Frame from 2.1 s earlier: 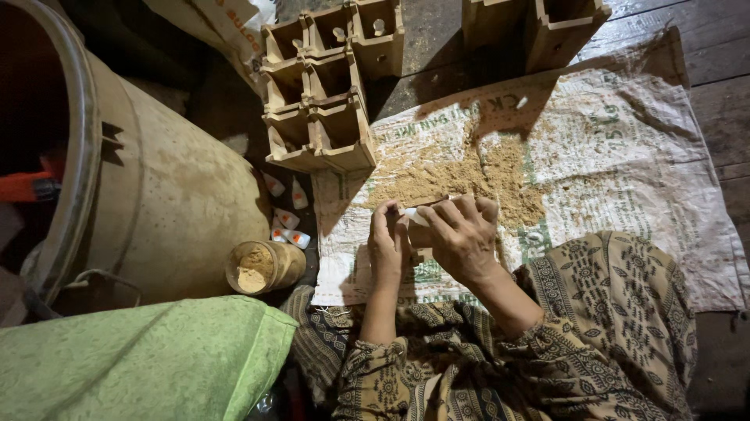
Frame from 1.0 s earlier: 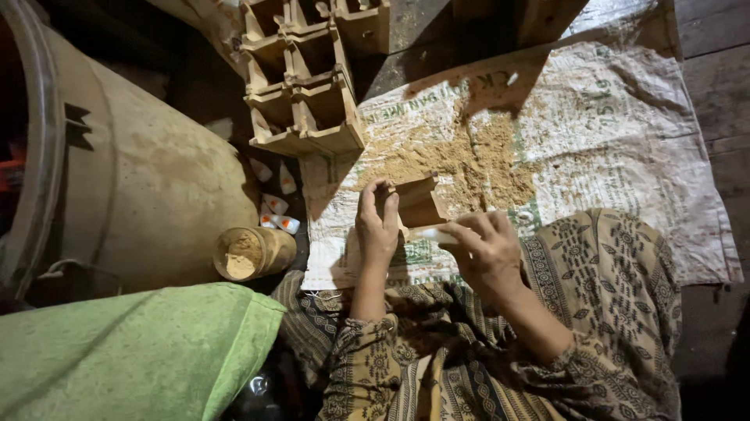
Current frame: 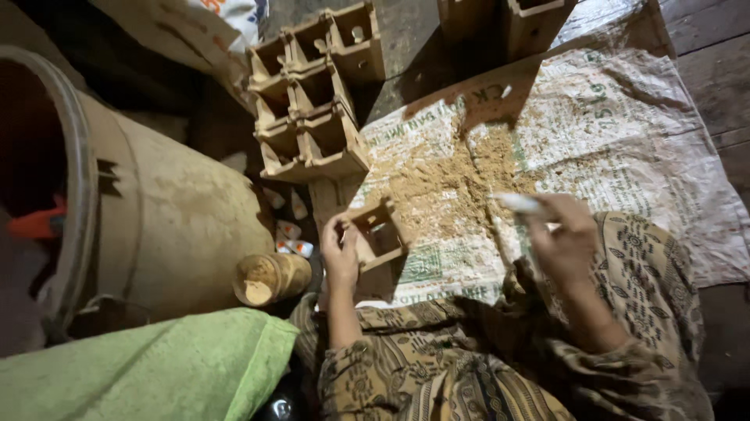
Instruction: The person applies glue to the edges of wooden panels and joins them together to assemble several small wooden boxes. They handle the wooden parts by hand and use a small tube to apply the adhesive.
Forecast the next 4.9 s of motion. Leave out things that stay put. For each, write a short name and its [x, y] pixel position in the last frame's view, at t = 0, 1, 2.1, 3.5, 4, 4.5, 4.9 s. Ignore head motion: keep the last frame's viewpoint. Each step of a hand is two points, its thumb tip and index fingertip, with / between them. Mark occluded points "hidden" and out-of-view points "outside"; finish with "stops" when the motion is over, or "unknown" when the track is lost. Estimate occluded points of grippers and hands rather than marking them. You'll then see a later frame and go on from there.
small wooden box: [375, 235] [406, 117] [395, 90] [369, 78] stops
small white glue bottle: [521, 205] [601, 173] [669, 170] hidden [644, 185] [660, 162] [651, 163]
small wooden box: [539, 21] [539, 21] [539, 21] [539, 21] [539, 21] [525, 1] [552, 52]
small wooden box: [469, 16] [469, 16] [469, 16] [469, 16] outside outside outside
left hand: [352, 227]/[342, 215] [386, 154]/[406, 135] [418, 32]/[418, 5] outside outside outside outside
right hand: [525, 209]/[529, 201] [588, 179]/[599, 174] [658, 169]/[667, 166] unknown

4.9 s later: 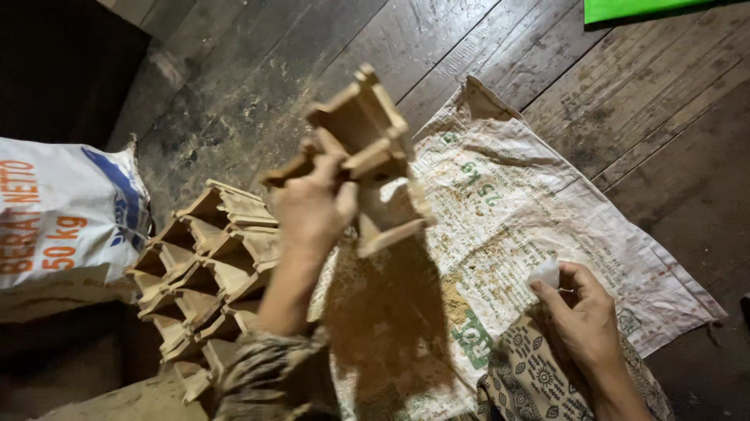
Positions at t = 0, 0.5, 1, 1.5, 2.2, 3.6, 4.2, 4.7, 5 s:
small white glue bottle: [545, 277] [515, 278] [472, 250] [500, 258] [525, 249] [549, 277] stops
small wooden box: [393, 210] [436, 239] [430, 244] [430, 244] [430, 244] [368, 404] outside [356, 399] [370, 395]
small wooden box: [293, 178] [360, 227] [359, 236] stops
small wooden box: [360, 119] [403, 174] [404, 194] stops
left hand: [345, 183]/[348, 152] [405, 267]/[368, 236] outside outside outside outside outside outside outside
right hand: [539, 286]/[543, 276] [506, 302]/[521, 284] [470, 288]/[474, 274] [499, 280]/[495, 283] [519, 273]/[508, 251] [390, 413]/[368, 408] [342, 380]/[313, 367] [416, 306]/[404, 297] [409, 313]/[398, 312]

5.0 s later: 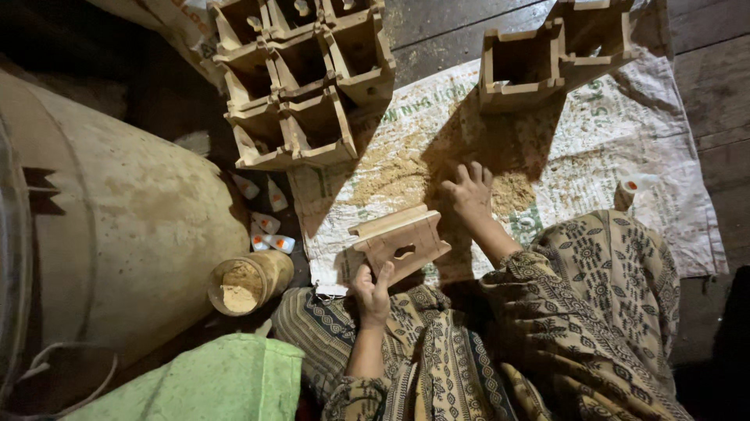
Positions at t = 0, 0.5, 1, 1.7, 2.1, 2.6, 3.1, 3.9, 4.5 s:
small wooden box: [400, 244] [403, 233] [417, 244] [413, 245] stops
left hand: [388, 267]/[383, 279] [401, 275]/[387, 285] [397, 262]/[395, 249] [409, 258]/[381, 246] [409, 265]/[388, 252] [402, 266]/[390, 258] [403, 266]/[394, 265] [404, 262]/[386, 254] [404, 261]/[398, 253]
right hand: [455, 196]/[448, 190] [447, 204]/[445, 206] [470, 214]/[469, 215] [447, 233]/[453, 216] [451, 228]/[454, 218] [457, 255]/[461, 223] [447, 246]/[456, 223] [434, 253]/[441, 226] [430, 250]/[436, 225]

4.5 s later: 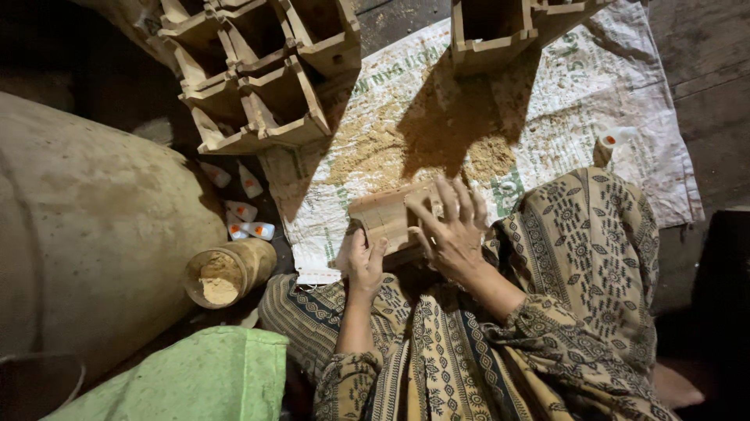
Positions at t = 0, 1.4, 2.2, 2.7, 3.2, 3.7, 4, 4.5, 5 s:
small wooden box: [390, 221] [391, 211] [386, 212] [384, 212] [383, 213] [380, 213] [380, 208] [395, 208] [395, 212]
left hand: [386, 238]/[380, 230] [388, 236]/[361, 224] [389, 243]/[371, 225] [386, 243]/[366, 225] [386, 254]/[364, 226] [376, 252]/[365, 229] [392, 236]/[372, 217] [398, 248]/[360, 229] [400, 247]/[365, 230]
right hand: [411, 224]/[415, 198] [439, 174]/[448, 180] [386, 214]/[390, 195] [384, 227]/[385, 203] [377, 227]/[376, 206] [366, 227]/[368, 200] [360, 231]/[358, 207] [464, 188]/[464, 177] [443, 176]/[451, 182]

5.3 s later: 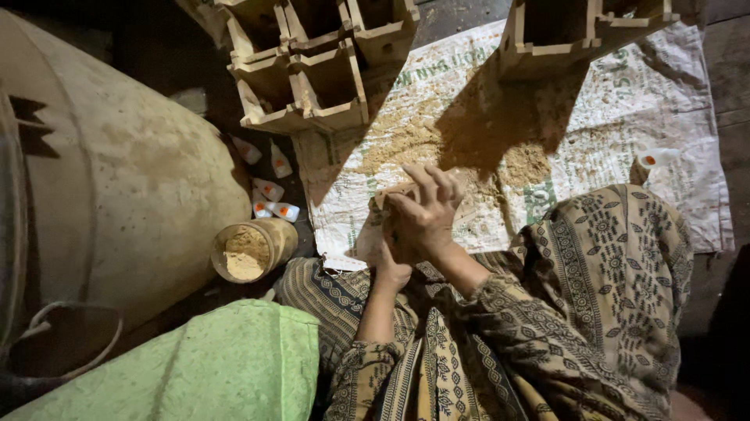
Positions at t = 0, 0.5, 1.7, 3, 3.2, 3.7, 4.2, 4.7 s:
small wooden box: [408, 207] [412, 204] [420, 208] [423, 208] [423, 209] [422, 209] [422, 210] [414, 212]
left hand: [432, 242]/[403, 214] [429, 243]/[410, 225] [434, 236]/[393, 212] [423, 251]/[399, 233] [424, 249]/[395, 232] [424, 248]/[396, 232] [424, 248]/[390, 228] [421, 250]/[391, 220]
right hand: [391, 196]/[395, 198] [385, 223]/[386, 201] [464, 178]/[466, 172] [464, 196]/[466, 173] [463, 193]/[463, 172] [471, 176]/[469, 158] [441, 217]/[441, 192] [416, 221]/[411, 197]

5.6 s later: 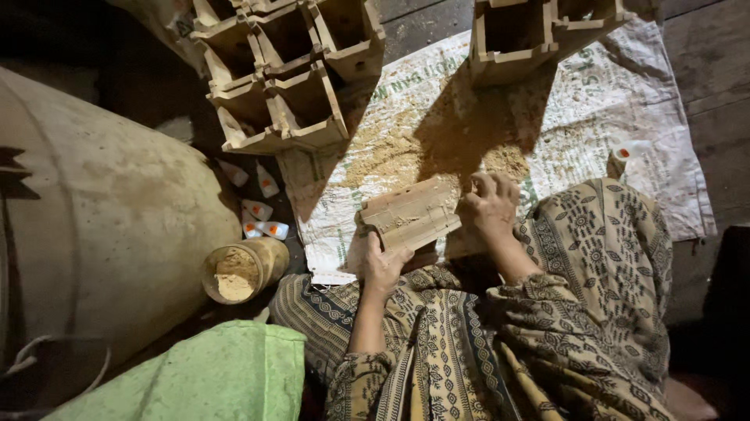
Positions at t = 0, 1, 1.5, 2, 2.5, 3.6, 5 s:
small wooden box: [410, 215] [407, 216] [408, 218] [408, 217] [406, 218] [402, 218] [391, 220]
right hand: [469, 197]/[466, 197] [449, 179]/[446, 166] [471, 186]/[467, 181] [453, 175]/[450, 172] [457, 182]/[453, 175] [440, 173]/[438, 163] [389, 231]/[381, 216]

